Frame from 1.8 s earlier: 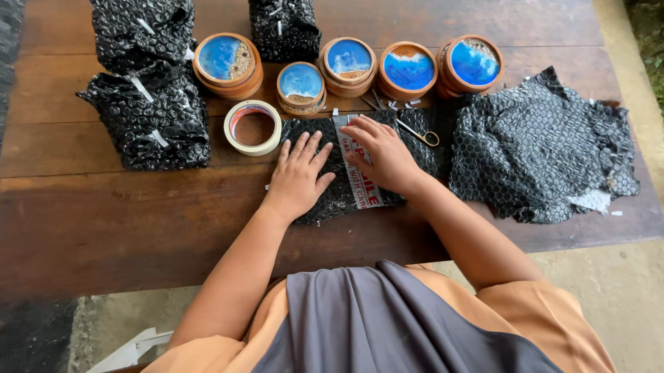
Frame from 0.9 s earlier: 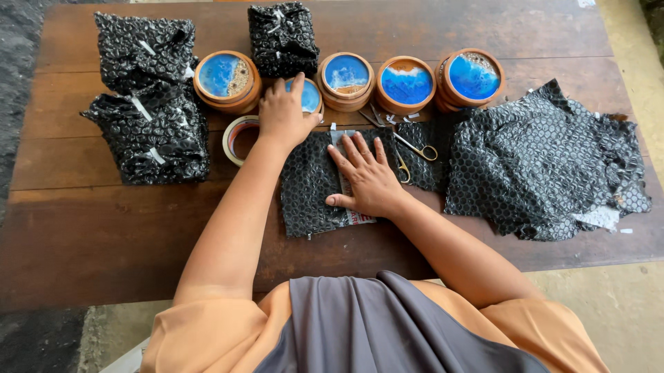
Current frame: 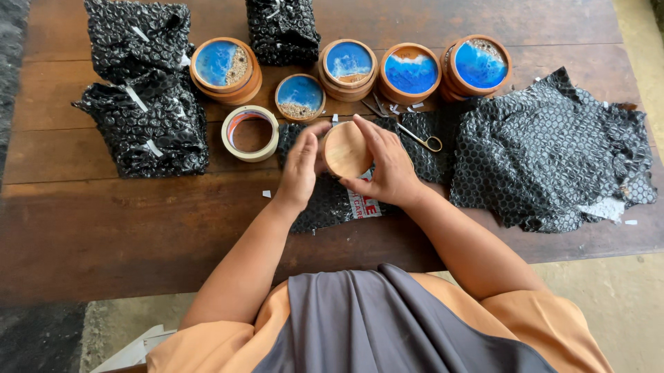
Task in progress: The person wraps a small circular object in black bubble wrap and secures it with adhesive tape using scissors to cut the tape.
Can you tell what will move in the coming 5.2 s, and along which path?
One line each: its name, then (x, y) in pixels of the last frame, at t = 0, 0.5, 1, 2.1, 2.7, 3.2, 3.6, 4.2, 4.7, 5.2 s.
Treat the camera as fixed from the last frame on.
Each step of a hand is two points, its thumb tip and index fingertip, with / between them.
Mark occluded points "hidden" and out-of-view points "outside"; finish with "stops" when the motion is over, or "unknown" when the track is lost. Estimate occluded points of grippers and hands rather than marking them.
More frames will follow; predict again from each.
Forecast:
round wooden coaster with blue resin top: (348, 150) (343, 165) (342, 166) (339, 166) (335, 172) (334, 165) stops
black bubble wrap sheet with fragile label: (337, 186) (337, 186) (348, 178) (337, 175) (337, 174) (336, 175) (325, 179) (341, 170) (344, 170) (343, 165)
steel scissors with gold handles: (399, 125) (399, 125) (386, 121) (390, 125) stops
left hand: (306, 136)/(325, 123) (333, 153)/(336, 133) (358, 198)/(340, 130) (347, 190)/(337, 125) (344, 191)/(338, 141) (335, 176)/(327, 137) (297, 172)/(285, 172) (325, 164)/(317, 133) (340, 182)/(330, 133) (348, 194)/(340, 166)
right hand: (339, 185)/(357, 118) (340, 191)/(344, 129) (384, 141)/(393, 123) (356, 159)/(351, 142) (351, 167)/(347, 145) (346, 170)/(343, 142) stops

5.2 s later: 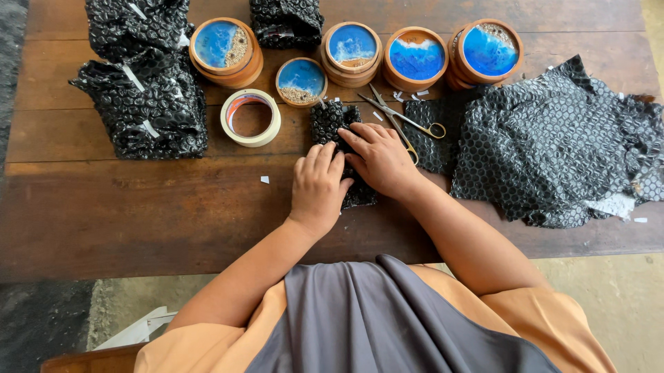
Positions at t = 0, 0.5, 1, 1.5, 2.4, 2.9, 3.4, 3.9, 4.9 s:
roll of cream masking tape: (250, 117) (250, 117) (250, 117) (250, 117) (250, 117) (250, 117) (250, 117) (241, 111) (234, 129)
left hand: (348, 184)/(341, 155) (345, 184)/(349, 160) (347, 182)/(349, 164) (313, 149)/(320, 139) (336, 166)/(333, 149) (344, 167)/(339, 146) (272, 131)/(258, 114) (261, 127)/(254, 120) (262, 137)/(245, 111)
right hand: (347, 157)/(342, 131) (345, 151)/(341, 129) (343, 154)/(337, 137) (341, 158)/(339, 148) (348, 163)/(340, 143) (410, 134)/(414, 126) (412, 168)/(420, 146) (411, 158)/(421, 134) (403, 143)/(406, 138)

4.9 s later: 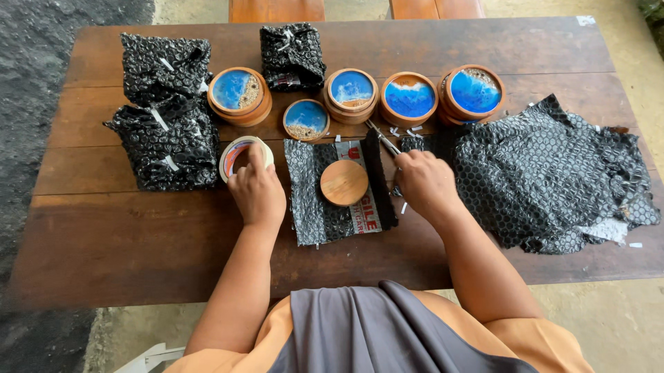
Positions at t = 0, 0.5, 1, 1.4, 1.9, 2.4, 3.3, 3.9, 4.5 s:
roll of cream masking tape: (246, 161) (253, 160) (291, 166) (293, 167) (295, 167) (274, 168) stops
left hand: (270, 168)/(256, 145) (284, 181)/(285, 179) (340, 186)/(322, 166) (343, 188)/(326, 164) (347, 196)/(328, 165) (303, 187)/(304, 167) (338, 188)/(329, 194) (343, 197)/(339, 194) (344, 207)/(337, 200)
right hand: (401, 173)/(403, 167) (353, 185)/(353, 168) (349, 185)/(349, 167) (349, 181)/(342, 168) (344, 187)/(342, 164) (359, 182)/(351, 164) (352, 191)/(347, 173) (351, 187)/(346, 174) (346, 180)/(342, 163)

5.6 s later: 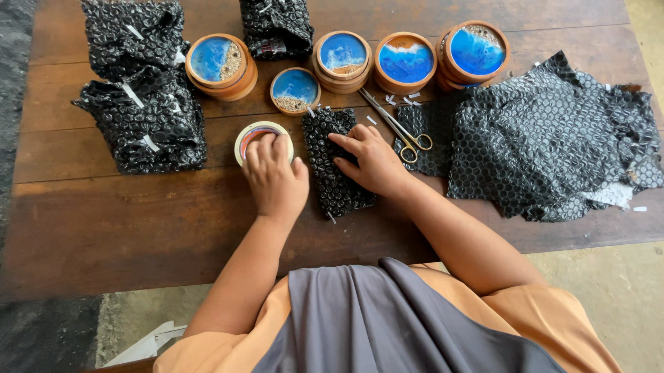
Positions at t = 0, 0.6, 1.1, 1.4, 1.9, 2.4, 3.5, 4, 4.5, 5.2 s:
roll of cream masking tape: (264, 146) (318, 133) (325, 137) (325, 137) (324, 140) (328, 141) (320, 138) stops
steel scissors with gold handles: (393, 124) (393, 124) (392, 124) (392, 127) (404, 78) (373, 117) (369, 124) (370, 134) (369, 134) (360, 135)
left hand: (297, 161)/(286, 139) (343, 160)/(328, 157) (344, 166)/(332, 160) (342, 167)/(332, 161) (340, 169)/(331, 163) (343, 172)/(337, 164) (332, 168)/(325, 163) stops
right hand: (336, 161)/(331, 135) (335, 163)/(344, 151) (399, 137)/(414, 133) (408, 154)/(412, 138) (412, 125)/(413, 103) (361, 137)/(360, 131) (368, 163)/(378, 119) (392, 181)/(398, 130) (391, 181)/(397, 125) (381, 173)/(391, 134)

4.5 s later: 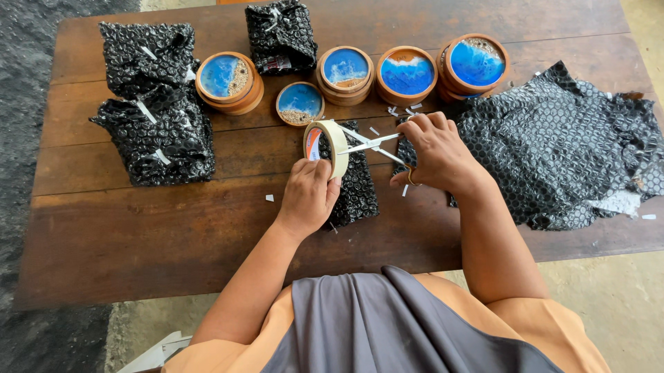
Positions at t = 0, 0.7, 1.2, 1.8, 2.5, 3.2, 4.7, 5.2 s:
roll of cream masking tape: (326, 150) (326, 150) (327, 150) (329, 149) (310, 143) (327, 149) (278, 150) (278, 150)
steel scissors with gold handles: (373, 144) (364, 145) (366, 148) (366, 122) (348, 133) (354, 127) (339, 141) (341, 142)
small cut strip of tape: hidden hidden hidden (355, 98) (334, 114) (343, 101) (322, 123) (322, 129)
left hand: (337, 178)/(330, 175) (337, 178)/(330, 175) (338, 179)/(330, 175) (338, 179)/(329, 177) (318, 169)/(317, 170) (340, 176)/(327, 182) (314, 122)/(310, 121) (304, 115)/(315, 118)
right hand: (395, 190)/(401, 135) (386, 182)/(395, 144) (387, 175)/(407, 151) (358, 160)/(381, 148) (347, 170)/(368, 152) (349, 162)/(366, 155) (344, 177)/(360, 153) (344, 175)/(362, 154)

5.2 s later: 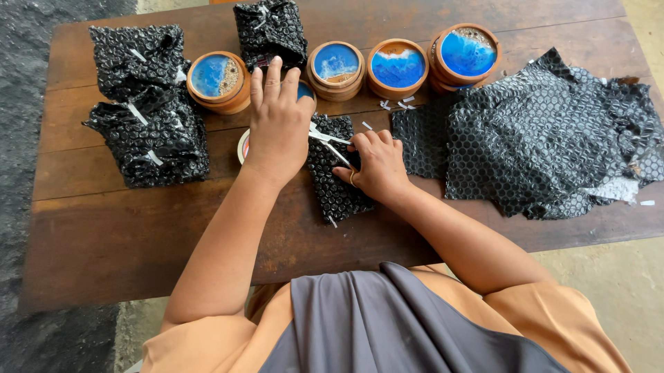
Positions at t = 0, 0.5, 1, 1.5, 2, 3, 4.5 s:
steel scissors with gold handles: (330, 140) (328, 137) (330, 130) (340, 121) (359, 124) (367, 122) (368, 116)
small cut strip of tape: (312, 127) (318, 132) (325, 137) (331, 142) (336, 144) hidden (331, 138)
left hand: (292, 114)/(303, 116) (312, 143)/(312, 142) (315, 163)/(312, 146) (331, 171)/(325, 149) (329, 170)/(328, 143) (304, 177)/(309, 153) (323, 184)/(333, 165)
right hand: (336, 172)/(354, 151) (337, 174)/(352, 150) (339, 168)/(354, 150) (335, 145)/(337, 132) (342, 145)/(345, 145) (340, 161)/(344, 133) (338, 158)/(340, 139)

